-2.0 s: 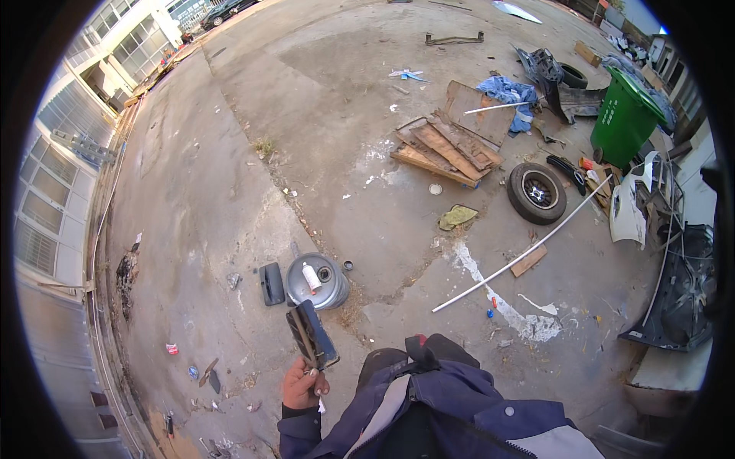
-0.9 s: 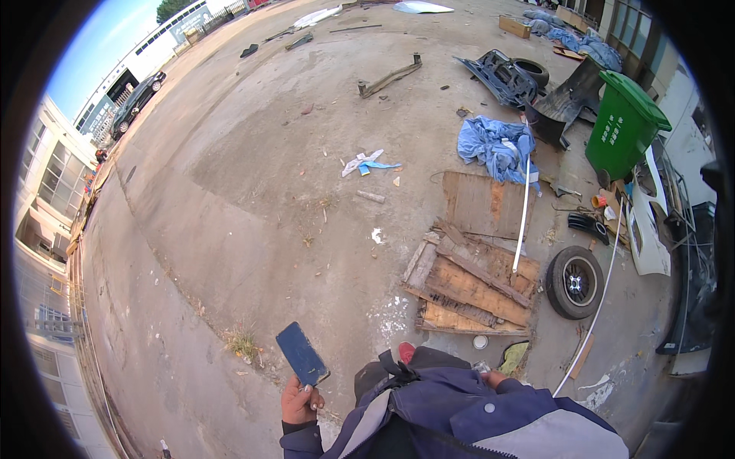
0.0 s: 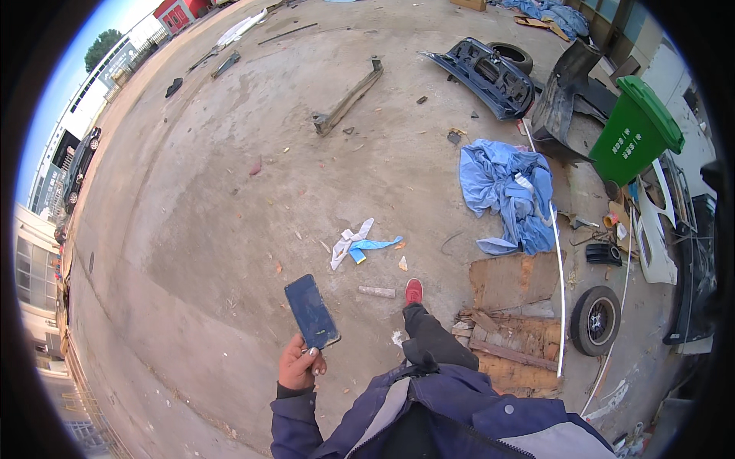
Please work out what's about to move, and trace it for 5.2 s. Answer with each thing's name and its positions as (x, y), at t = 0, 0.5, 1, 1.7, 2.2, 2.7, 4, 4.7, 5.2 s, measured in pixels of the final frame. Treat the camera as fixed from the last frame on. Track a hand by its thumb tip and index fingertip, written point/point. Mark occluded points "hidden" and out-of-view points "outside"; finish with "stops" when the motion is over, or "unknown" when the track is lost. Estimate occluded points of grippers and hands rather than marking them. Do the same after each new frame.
black smartphone: (311, 312) (339, 161) (372, 75) (405, 36) (421, 32) (433, 37) (447, 74) (452, 64) (452, 64)
gray cordless impact wrench: (514, 342) (487, 257) (473, 194) (467, 99) (459, 69) (474, 55) (486, 62) (477, 68) (477, 65)
left hand: (313, 349)/(315, 334) (335, 176)/(339, 171) (364, 73)/(370, 75) (398, 31)/(400, 34) (414, 27)/(416, 29) (428, 31)/(428, 32) (440, 65)/(444, 67) (468, 68)/(468, 71) (468, 66)/(474, 67)
right hand: (476, 379)/(475, 382) (490, 254)/(487, 261) (466, 190)/(462, 198) (469, 96)/(471, 103) (468, 68)/(464, 71) (478, 54)/(475, 56) (489, 62)/(488, 63) (481, 67)/(479, 69) (477, 63)/(479, 66)

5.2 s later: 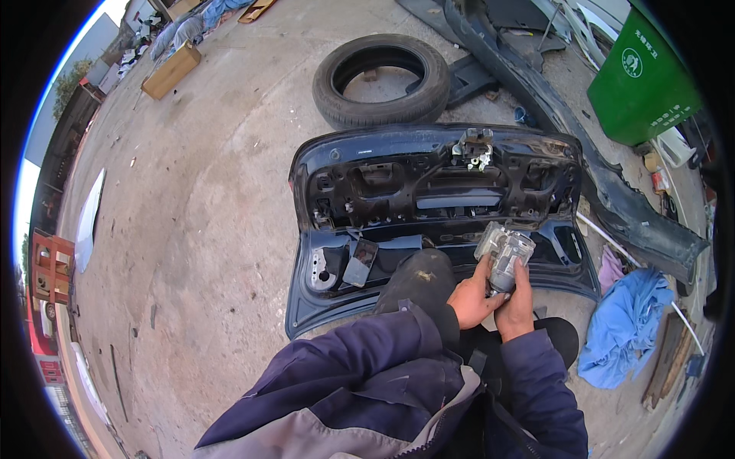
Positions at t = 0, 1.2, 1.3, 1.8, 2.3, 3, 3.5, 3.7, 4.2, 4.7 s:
gray cordless impact wrench: (505, 255) (478, 274) (485, 265) (533, 251) (552, 254) (540, 247) stops
left hand: (503, 298)/(484, 254) (460, 292)/(476, 249) (466, 277)/(476, 238) (461, 130)/(457, 127) (427, 111)/(418, 111) (422, 114)/(411, 117) stops
right hand: (518, 261)/(509, 252) (466, 296)/(471, 268) (467, 288)/(474, 256) (526, 243)/(527, 235) (557, 241)/(555, 242) (545, 237)/(542, 236) stops

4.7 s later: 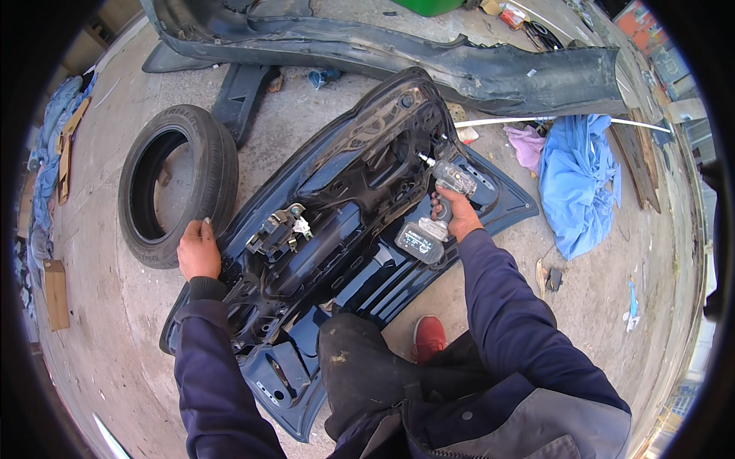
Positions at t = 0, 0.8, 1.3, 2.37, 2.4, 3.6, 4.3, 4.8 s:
gray cordless impact wrench: (442, 203) (438, 202) (438, 204) (432, 227) (431, 226) (450, 208) (459, 183) (460, 185)
left hand: (206, 219)/(204, 227) (205, 219)/(203, 228) (205, 219)/(204, 227) (187, 220)/(186, 221) (181, 220)/(181, 221) (182, 217)/(192, 224) (182, 224)/(186, 224) (183, 225)/(187, 223)
right hand: (438, 187)/(437, 192) (436, 182)/(433, 187) (434, 186)/(434, 192) (431, 220)/(420, 222) (430, 222)/(418, 223) (440, 195)/(435, 200) (454, 166)/(452, 171) (456, 167)/(453, 174)

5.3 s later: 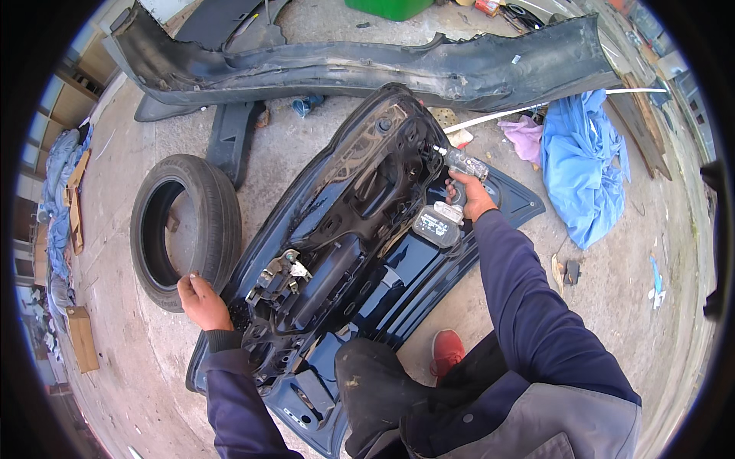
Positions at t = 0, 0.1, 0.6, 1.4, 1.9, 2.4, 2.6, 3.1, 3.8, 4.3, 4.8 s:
gray cordless impact wrench: (457, 190) (458, 192) (459, 199) (382, 324) (371, 368) (369, 367) (364, 367) (338, 365) (303, 381) stops
small metal sockets: hidden hidden hidden (312, 377) (328, 409) (321, 407) (327, 408) hidden hidden hidden hidden
left hand: (192, 275)/(196, 274) (193, 275)/(198, 274) (192, 276)/(198, 275) (284, 361)/(305, 357) (307, 394)/(315, 387) (301, 395)/(309, 391) (304, 393)/(319, 397) (315, 395)/(329, 390) (301, 404)/(312, 406) (297, 400)/(307, 403) (297, 402)/(304, 405)
right hand: (450, 173)/(450, 181) (451, 172)/(450, 181) (455, 180)/(451, 188) (377, 343)/(364, 332) (371, 391)/(355, 364) (368, 389)/(358, 369) (366, 389)/(351, 364) (361, 371)/(334, 352) (314, 385)/(302, 379) (308, 382)/(300, 376) (305, 385)/(298, 376)

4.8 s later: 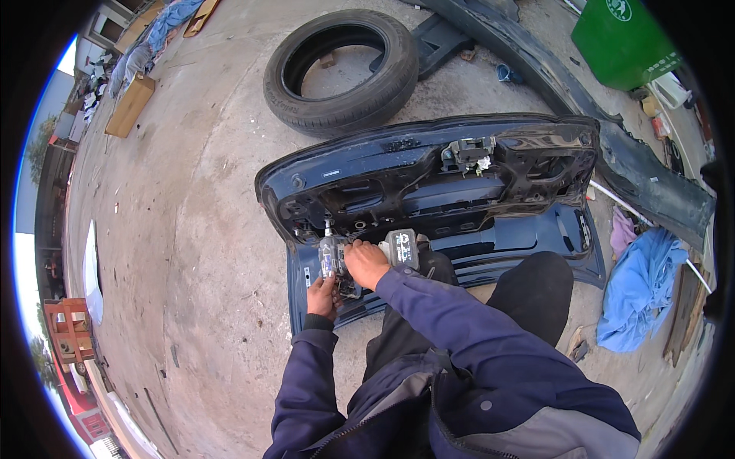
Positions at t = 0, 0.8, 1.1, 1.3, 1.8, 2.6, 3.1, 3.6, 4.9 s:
gray cordless impact wrench: (356, 255) (357, 254) (356, 257) (356, 265) (354, 280) (324, 263) (327, 259) (324, 263) (347, 269)
small metal sockets: hidden hidden (314, 283) hidden hidden hidden hidden hidden (300, 288)
left hand: (332, 272)/(334, 280) (323, 272)/(330, 277) (302, 255)/(309, 250) (311, 235)/(319, 239) (308, 244)/(316, 251) (292, 289)/(303, 291) (302, 281)/(310, 288) (294, 282)/(300, 287) (286, 268)/(298, 268)
right hand: (354, 262)/(354, 250) (356, 258)/(355, 250) (357, 261)/(356, 253) (357, 268)/(354, 259) (360, 286)/(351, 275) (325, 267)/(323, 259) (326, 261)/(326, 254) (322, 269)/(322, 258) (352, 274)/(346, 264)

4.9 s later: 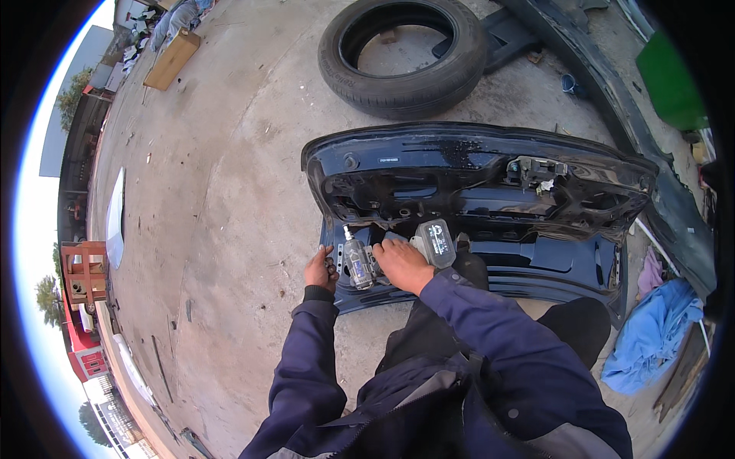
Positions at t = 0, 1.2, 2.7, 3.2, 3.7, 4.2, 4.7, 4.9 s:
gray cordless impact wrench: (384, 258) (476, 329) (530, 317) (527, 316) (496, 320) (484, 327) stops
small metal sockets: (331, 267) (394, 273) hidden (431, 243) (482, 269) (471, 260) (445, 265) (458, 282)
left hand: (320, 245)/(332, 247) (398, 253)/(398, 261) (424, 255)/(428, 247) (425, 246)/(422, 238) (477, 265)/(484, 269) (464, 252)/(472, 262) (440, 249)/(444, 266) (460, 264)/(462, 281)
right hand: (388, 264)/(384, 253) (482, 342)/(474, 316) (510, 329)/(522, 317) (507, 328)/(518, 311) (487, 333)/(501, 322) (480, 341)/(491, 324) stops

